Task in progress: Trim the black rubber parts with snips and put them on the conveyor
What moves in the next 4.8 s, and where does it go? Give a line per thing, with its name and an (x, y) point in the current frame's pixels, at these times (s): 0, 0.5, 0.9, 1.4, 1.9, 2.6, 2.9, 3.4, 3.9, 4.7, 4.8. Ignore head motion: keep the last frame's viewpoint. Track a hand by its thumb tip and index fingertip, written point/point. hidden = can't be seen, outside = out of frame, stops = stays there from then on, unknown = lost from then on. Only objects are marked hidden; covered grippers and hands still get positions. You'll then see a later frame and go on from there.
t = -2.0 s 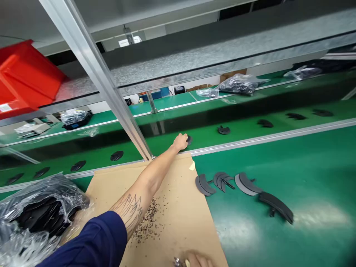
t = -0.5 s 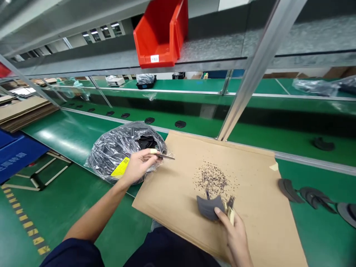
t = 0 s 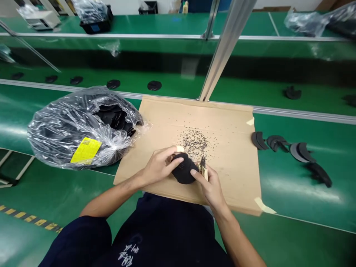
snips with cream handles: (204, 168) (199, 165) (190, 167) (193, 174) (204, 174) (207, 174) (208, 171) (206, 170) (199, 162) stops
curved ribbed black rubber part: (186, 171) (183, 167) (178, 172) (179, 170) (190, 166) (191, 167) (190, 173) (188, 164) (185, 157) stops
flat oval black piece: (182, 167) (180, 166) (175, 172) (175, 169) (186, 166) (187, 167) (186, 175) (185, 165) (182, 158) stops
left hand: (183, 158)/(184, 151) (182, 158)/(186, 153) (177, 164)/(183, 158) (179, 167)/(179, 159) (191, 166)/(196, 159) (191, 170)/(197, 158) (192, 168)/(193, 169) (186, 159)/(195, 163) (189, 162)/(191, 154) (192, 160)/(193, 154) (192, 160)/(193, 153)
right hand: (190, 167)/(190, 167) (186, 164)/(187, 165) (177, 166)/(183, 171) (180, 169)/(183, 171) (192, 169)/(191, 166) (194, 169)/(194, 169) (195, 169)/(194, 166) (193, 166)/(195, 166) (199, 160)/(196, 159) (201, 159)/(199, 160) (201, 159)/(199, 160)

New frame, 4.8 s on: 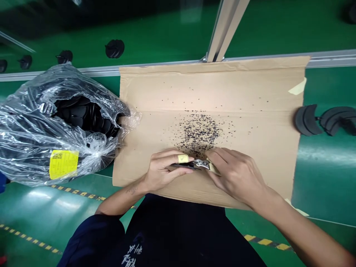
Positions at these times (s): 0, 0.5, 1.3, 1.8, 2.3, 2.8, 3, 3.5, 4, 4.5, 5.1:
snips with cream handles: (206, 165) (216, 160) (173, 196) (198, 185) (212, 141) (207, 141) (205, 143) (205, 147) (212, 145) (212, 147) (195, 146)
curved ribbed black rubber part: (186, 165) (192, 165) (158, 173) (161, 164) (194, 142) (194, 142) (193, 144) (191, 146) (192, 149) (187, 155) (186, 144)
flat oval black piece: (182, 166) (188, 166) (154, 173) (157, 164) (190, 142) (190, 143) (190, 145) (187, 147) (187, 149) (183, 155) (182, 146)
left hand: (194, 170)/(196, 160) (204, 172)/(206, 160) (167, 180)/(170, 168) (159, 161)/(165, 158) (190, 139)/(195, 132) (189, 142)/(196, 133) (189, 143)/(194, 136) (189, 146)/(195, 138) (189, 148)/(194, 143) (187, 147)/(191, 144) (182, 142)/(189, 142)
right hand: (209, 161)/(206, 161) (219, 159)/(215, 162) (177, 184)/(167, 182) (186, 169)/(177, 169) (212, 133)/(204, 130) (208, 133)/(203, 132) (205, 135)/(202, 133) (206, 136)/(204, 139) (211, 140)/(205, 142) (193, 144)/(195, 146) (200, 140)/(192, 144)

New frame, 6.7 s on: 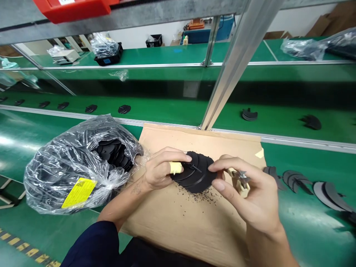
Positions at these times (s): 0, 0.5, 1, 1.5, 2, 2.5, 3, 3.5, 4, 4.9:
snips with cream handles: (240, 182) (236, 170) (238, 169) (238, 160) (247, 169) (248, 170) (240, 166) (236, 165) (242, 168) (249, 170)
curved ribbed black rubber part: (196, 173) (196, 169) (195, 166) (196, 162) (202, 169) (206, 172) (202, 171) (198, 167) (178, 115) hidden
flat oval black piece: (187, 171) (189, 169) (187, 166) (188, 162) (192, 168) (196, 170) (192, 169) (189, 165) (174, 115) hidden
left hand: (186, 167)/(185, 170) (182, 175)/(183, 178) (186, 165)/(182, 160) (188, 158)/(188, 153) (194, 163)/(193, 156) (192, 162)/(201, 163) (187, 159)/(198, 158) (186, 157)/(197, 155) (180, 111)/(178, 112) unknown
right hand: (211, 173)/(211, 170) (211, 167)/(211, 166) (213, 165)/(212, 163) (213, 158)/(213, 155) (219, 164)/(217, 164) (220, 163)/(219, 163) (216, 160)/(216, 165) (216, 158)/(212, 163) (229, 163)/(224, 167) (235, 164)/(234, 169)

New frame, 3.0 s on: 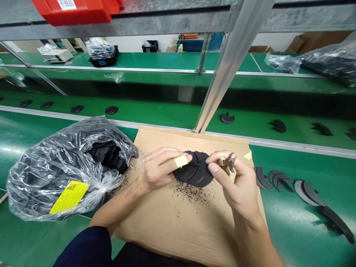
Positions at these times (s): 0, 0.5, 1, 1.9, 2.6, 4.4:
snips with cream handles: (229, 164) (226, 163) (232, 167) (238, 169) (238, 175) (227, 194)
curved ribbed black rubber part: (196, 169) (192, 165) (175, 117) hidden (153, 134) (153, 134)
curved ribbed black rubber part: (227, 119) (227, 119) (227, 119) (227, 119) (227, 119) (211, 200)
flat oval black piece: (187, 168) (184, 165) (172, 117) hidden (152, 134) (152, 134)
left hand: (182, 159)/(192, 158) (181, 157)/(191, 155) (176, 114)/(174, 115) unknown
right hand: (208, 159)/(208, 164) (208, 157)/(204, 162) (220, 163)/(216, 167) (226, 164)/(225, 169) (229, 171)/(227, 175) (210, 184)/(213, 183)

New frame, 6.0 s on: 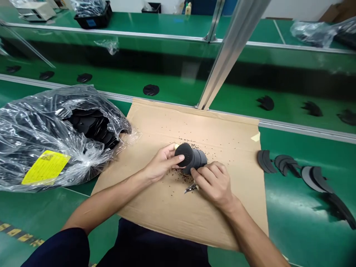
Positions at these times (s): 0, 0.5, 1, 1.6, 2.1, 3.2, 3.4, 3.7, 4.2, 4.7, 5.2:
snips with cream handles: (192, 188) (214, 169) (216, 168) (212, 173) (216, 178) (204, 181) (204, 183) (204, 185) (214, 188) (209, 183) (213, 169)
curved ribbed black rubber part: (196, 160) (198, 166) (199, 163) (193, 165) (195, 169) (187, 171) (187, 172) (188, 173) (187, 175) (184, 177) (185, 165)
flat oval black piece: (184, 155) (189, 164) (189, 161) (187, 165) (190, 170) (184, 173) (184, 173) (184, 174) (182, 178) (179, 182) (182, 165)
left hand: (189, 156)/(184, 152) (191, 162)/(188, 158) (189, 162)/(187, 156) (186, 164)/(193, 152) (191, 169)/(193, 157) (190, 174)/(197, 165) (189, 174)/(198, 164) (190, 176)/(197, 169) (187, 170)/(193, 171) (186, 173)/(191, 177) (188, 162)/(188, 155)
right hand: (194, 169)/(191, 175) (197, 163)/(201, 170) (199, 162)/(202, 167) (196, 166)/(199, 169) (199, 168)/(201, 170) (195, 173)/(192, 173) (195, 174)/(192, 174) (194, 175)/(192, 177) (196, 176)/(196, 178) (193, 176)/(194, 176) (198, 171)/(211, 153)

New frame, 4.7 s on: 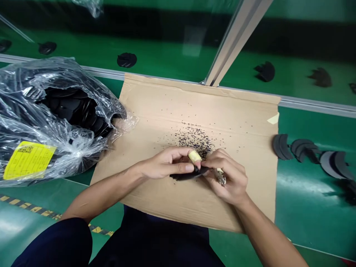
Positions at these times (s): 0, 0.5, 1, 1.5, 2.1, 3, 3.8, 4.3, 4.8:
snips with cream handles: (220, 176) (225, 160) (212, 157) (209, 156) (207, 158) (212, 163) (211, 156) (210, 157) (209, 158)
curved ribbed black rubber part: (192, 173) (192, 156) (185, 151) (185, 151) (184, 154) (191, 155) (194, 158) stops
flat oval black piece: (185, 175) (188, 155) (180, 150) (180, 150) (180, 152) (187, 155) (189, 157) stops
left hand: (194, 167)/(199, 170) (195, 152)/(194, 144) (195, 156)/(195, 145) (193, 157)/(196, 147) (192, 159)/(195, 151) (193, 158)/(197, 150) (189, 152)/(201, 148) (189, 154)/(202, 149) (188, 155)/(204, 149)
right hand: (200, 167)/(203, 168) (207, 162)/(224, 140) (204, 162)/(206, 141) (201, 162)/(205, 148) (201, 162)/(202, 150) (203, 160)/(205, 156) (211, 154)/(206, 145) (211, 152)/(207, 146) (216, 151)/(207, 145)

